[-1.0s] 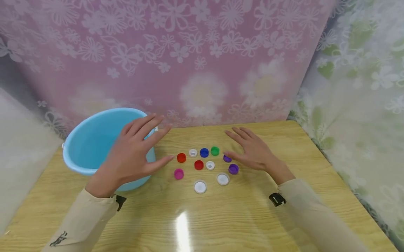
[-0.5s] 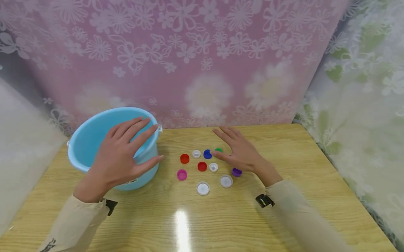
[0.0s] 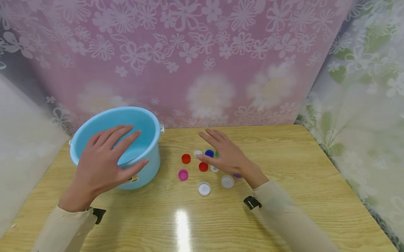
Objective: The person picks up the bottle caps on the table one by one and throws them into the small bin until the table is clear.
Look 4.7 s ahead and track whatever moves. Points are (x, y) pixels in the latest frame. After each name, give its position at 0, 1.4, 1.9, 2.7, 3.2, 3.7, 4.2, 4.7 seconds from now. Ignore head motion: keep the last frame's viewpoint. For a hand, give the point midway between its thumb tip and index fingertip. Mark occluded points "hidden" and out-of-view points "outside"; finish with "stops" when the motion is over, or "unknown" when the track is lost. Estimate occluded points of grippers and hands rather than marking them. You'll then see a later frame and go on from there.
left hand: (148, 147) (126, 170) (123, 170) (122, 171) (123, 171) (124, 170) (121, 169) (121, 169)

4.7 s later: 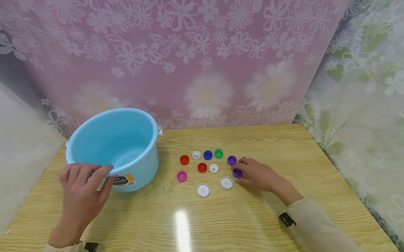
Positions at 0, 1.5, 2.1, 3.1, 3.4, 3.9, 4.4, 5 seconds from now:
purple bottle cap: (237, 173) (238, 165) (226, 140) (176, 124) (151, 131) (134, 142) stops
right hand: (238, 175) (240, 165) (227, 137) (179, 123) (157, 130) (139, 141) stops

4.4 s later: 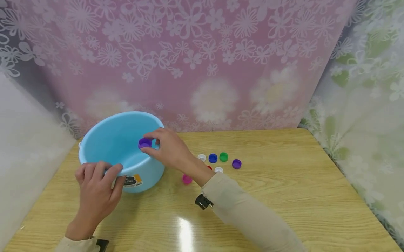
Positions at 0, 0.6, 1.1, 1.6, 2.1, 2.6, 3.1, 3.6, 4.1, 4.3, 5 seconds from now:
purple bottle cap: (145, 143) (145, 144) (137, 160) stops
purple bottle cap: (237, 164) (237, 164) (237, 164) (237, 164) (237, 164) (237, 164) (238, 163) (238, 163) (239, 164) (239, 164) (236, 151)
right hand: (148, 143) (148, 143) (163, 140) (211, 141) (239, 151) (239, 162) (240, 163) (240, 164) (241, 164) (241, 164) (238, 151)

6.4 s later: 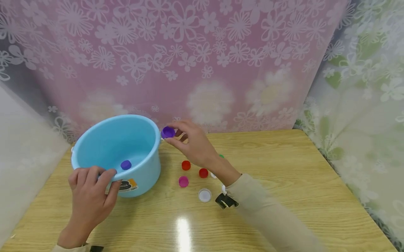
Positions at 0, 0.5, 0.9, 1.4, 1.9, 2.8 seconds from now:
purple bottle cap: (168, 133) (140, 143) (136, 150) (137, 152) (137, 151) hidden
right hand: (171, 134) (144, 143) (139, 151) stops

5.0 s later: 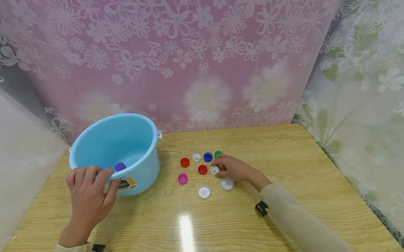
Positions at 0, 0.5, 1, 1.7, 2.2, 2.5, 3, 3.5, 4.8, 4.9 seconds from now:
small white bottle cap: (215, 170) (215, 170) (209, 157) (183, 137) (158, 133) (147, 138) (141, 148) stops
right hand: (218, 172) (218, 172) (213, 158) (187, 137) (162, 134) (152, 138) (145, 147) stops

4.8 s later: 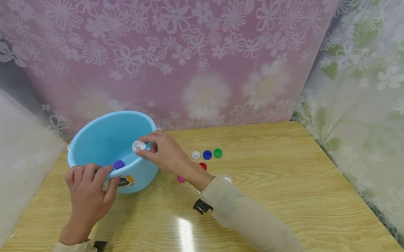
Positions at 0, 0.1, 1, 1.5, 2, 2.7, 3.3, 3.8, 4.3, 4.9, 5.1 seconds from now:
large white bottle cap: (227, 179) (227, 179) (227, 179) (227, 179) (227, 179) (227, 179) (224, 179) (224, 179) (217, 164) (204, 143) (198, 140)
right hand: (143, 146) (143, 146) (149, 143) (190, 142) (221, 151) (226, 176) (227, 181) (227, 180) (221, 164) (209, 144) (202, 140)

